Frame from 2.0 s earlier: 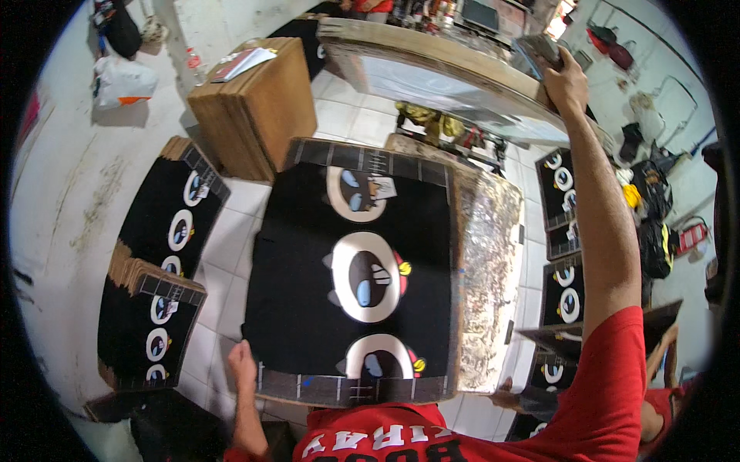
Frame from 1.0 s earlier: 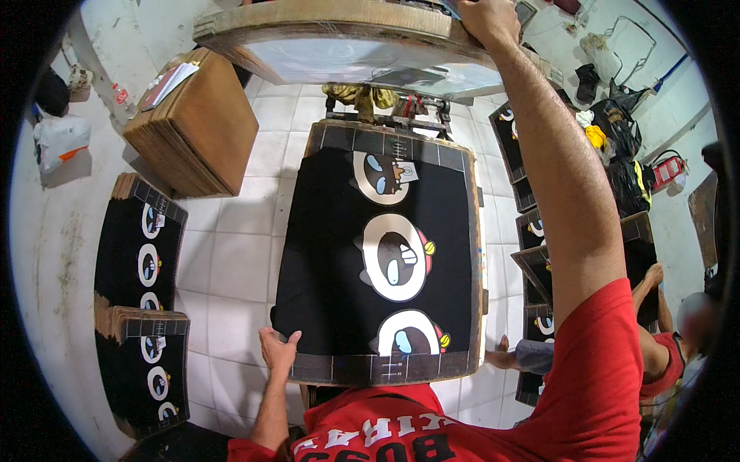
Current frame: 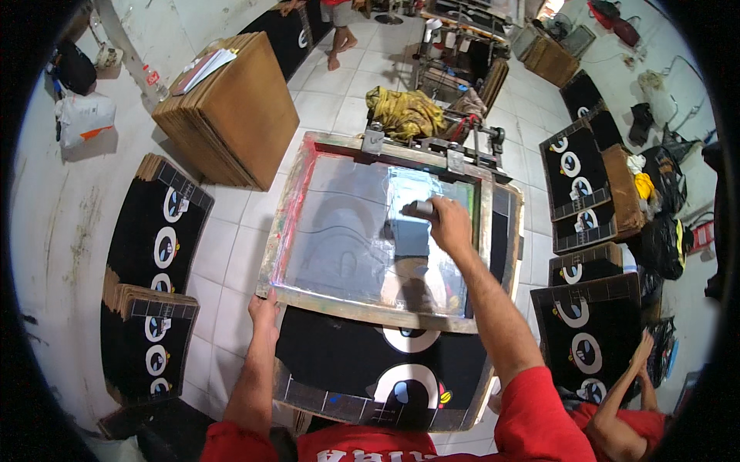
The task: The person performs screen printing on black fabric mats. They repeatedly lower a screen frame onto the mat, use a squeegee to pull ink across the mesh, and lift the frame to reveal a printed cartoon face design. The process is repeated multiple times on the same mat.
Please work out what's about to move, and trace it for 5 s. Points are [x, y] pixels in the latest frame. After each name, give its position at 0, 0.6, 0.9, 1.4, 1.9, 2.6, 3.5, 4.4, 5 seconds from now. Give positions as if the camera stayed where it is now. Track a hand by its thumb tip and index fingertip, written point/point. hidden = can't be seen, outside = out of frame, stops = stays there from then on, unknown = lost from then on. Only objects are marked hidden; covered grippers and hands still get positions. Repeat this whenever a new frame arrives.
wooden screen printing frame: [376, 231] [379, 234] [381, 234] [381, 235] [380, 236] [377, 235] [400, 152] [449, 65] [437, 68]
small wooden squeegee: [423, 211] [416, 217] [417, 186] [419, 222] [417, 244] [420, 159] [552, 105] [573, 12] [563, 8]
board with black printed fabric: hidden hidden hidden hidden hidden hidden hidden [309, 331] [159, 309]
left hand: [271, 288]/[269, 285] [271, 296]/[268, 292] [271, 297]/[268, 294] [271, 296]/[269, 295] [267, 293]/[264, 287] [262, 292]/[261, 289] [219, 251]/[223, 244] [295, 406]/[290, 399] [95, 349]/[98, 349]
right hand: [433, 218]/[430, 205] [428, 220]/[423, 210] [426, 197]/[423, 184] [432, 223]/[427, 215] [435, 245]/[429, 236] [419, 173]/[420, 153] [553, 141]/[569, 114] [566, 16]/[589, 8] [565, 17]/outside

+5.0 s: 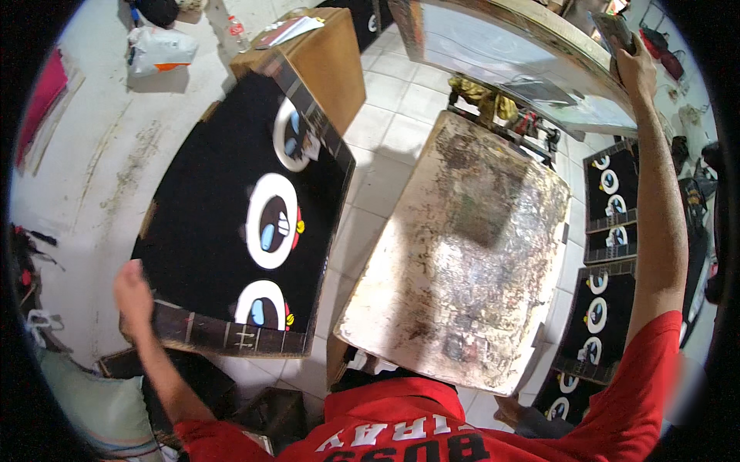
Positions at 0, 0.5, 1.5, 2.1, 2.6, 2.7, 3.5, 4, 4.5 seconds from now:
wooden screen printing frame: [520, 64] [512, 56] [521, 67] [542, 88] [484, 194] [455, 195] stops
small wooden squeegee: [615, 35] [615, 41] hidden hidden [538, 206] [549, 191] [516, 183] [483, 142] [486, 191]
board with black printed fabric: [245, 214] [250, 213] [464, 258] [471, 258] [444, 318] stops
left hand: [133, 263]/[134, 264] [158, 328]/[165, 337] [354, 311]/[332, 297] [355, 290]/[328, 278] [319, 191]/[336, 195] [323, 209]/[337, 214] [342, 234]/[318, 232] stops
right hand: [616, 42]/[628, 28] [615, 51]/[625, 36] [614, 29]/[624, 21] [620, 78]/[624, 61] [540, 224]/[550, 206] [545, 204]/[555, 196] [513, 180]/[523, 185] [488, 149]/[488, 135] [499, 193]/[496, 184]

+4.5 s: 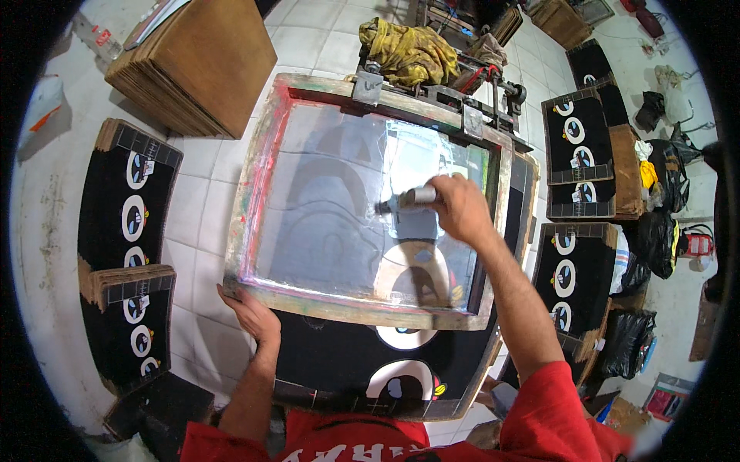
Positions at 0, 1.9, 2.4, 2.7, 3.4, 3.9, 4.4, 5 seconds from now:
wooden screen printing frame: [372, 202] [402, 203] [369, 208] [376, 206] [376, 206] [369, 203] stops
small wooden squeegee: [419, 198] [421, 233] [416, 222] [417, 226] [414, 223] [424, 209] [423, 197] [423, 157]
left hand: [239, 289]/[215, 283] [382, 162]/[385, 144] [220, 277]/[202, 264] [356, 200]/[363, 164] [218, 251]/[194, 246] [229, 303]/[215, 292] [237, 306]/[214, 295] [231, 304]/[215, 290]
right hand: [438, 199]/[433, 187] [431, 251]/[423, 228] [435, 227]/[427, 213] [434, 233]/[426, 219] [434, 228]/[424, 213] [436, 219]/[434, 203] [435, 206]/[435, 188] [438, 173]/[435, 154]

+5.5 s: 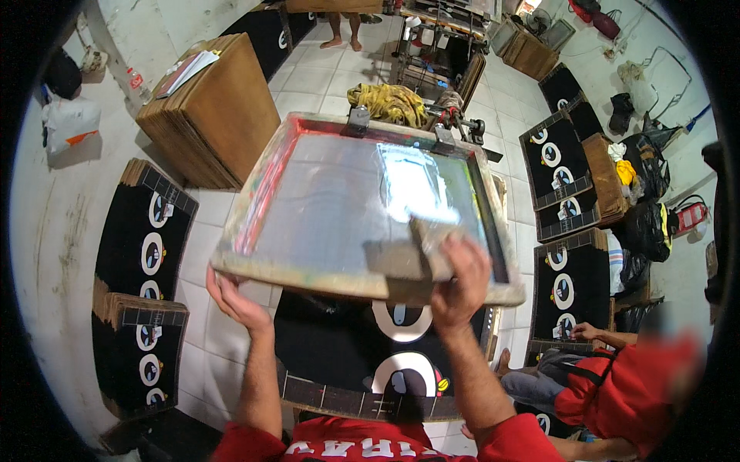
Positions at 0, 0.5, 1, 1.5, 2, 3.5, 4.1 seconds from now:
wooden screen printing frame: [368, 206] [415, 63] [460, 58] [434, 55] [411, 50] [403, 65] [390, 51]
small wooden squeegee: [437, 245] [522, 8] outside outside outside hidden outside
board with black printed fabric: hidden hidden [290, 334] [246, 307] [126, 279] [388, 288] [389, 280]
left hand: [219, 277]/[209, 262] [281, 377]/[283, 378] [305, 411]/[298, 402] [203, 342]/[205, 344] unknown
right hand: [443, 271]/[446, 244] [524, 16]/outside outside [539, 3]/outside outside outside outside

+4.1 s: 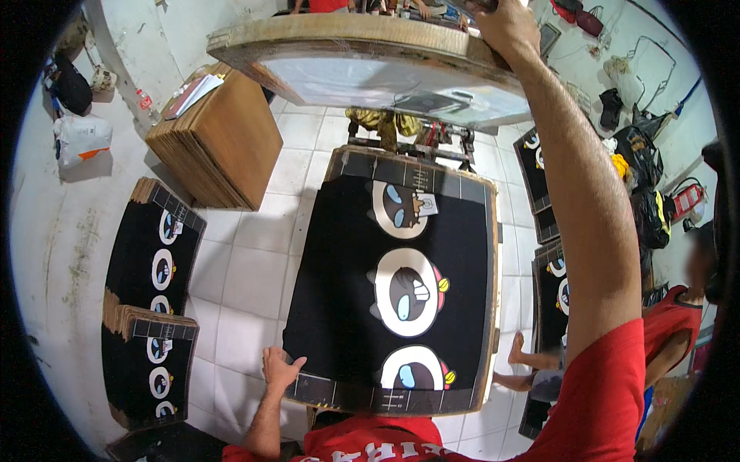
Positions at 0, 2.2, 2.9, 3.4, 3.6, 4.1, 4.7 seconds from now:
wooden screen printing frame: [382, 72] [406, 96] [373, 227] [367, 233] stops
small wooden squeegee: [476, 6] hidden [426, 236] [395, 182] [391, 167] [397, 237] [402, 225]
board with black printed fabric: [393, 283] [389, 338] stops
left hand: [302, 360]/[281, 352] [478, 342]/[486, 323] [250, 276]/[262, 273] [272, 295]/[252, 299] [271, 295]/[250, 298] [274, 294]/[254, 297] [274, 300]/[254, 297]
right hand: [483, 10]/outside outside [441, 253]/[434, 232] [408, 186]/[402, 175] [404, 175]/[398, 164] [414, 239]/[408, 229] [414, 228]/[410, 218]

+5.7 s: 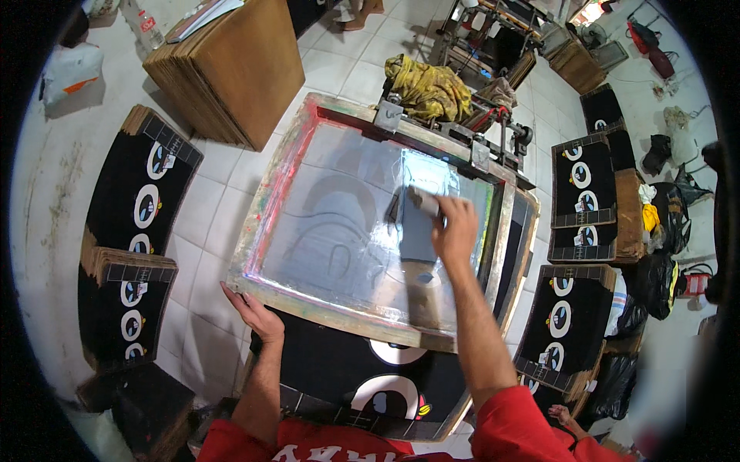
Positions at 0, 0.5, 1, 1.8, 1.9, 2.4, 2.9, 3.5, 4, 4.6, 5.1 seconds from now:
wooden screen printing frame: [376, 219] [383, 242] [453, 62] [496, 48] [491, 49] [488, 40] [467, 33] [523, 100] [490, 84] [494, 105] [414, 263]
small wooden squeegee: [425, 203] [495, 290] [641, 62] [649, 32] [645, 26] [637, 32] [630, 31] hidden hidden hidden [493, 282]
board with black printed fabric: hidden hidden hidden [286, 320] [283, 320] [166, 320] [78, 296] [364, 311] [392, 307] [393, 305] [384, 404]
left hand: [244, 293]/[223, 281] [192, 264]/[181, 235] [269, 369]/[272, 367] [267, 385]/[261, 379] [254, 375]/[250, 372] [130, 338]/[129, 338] unknown
right hand: [440, 222]/[435, 199] [494, 322]/[515, 295] [645, 90]/[661, 67] unknown

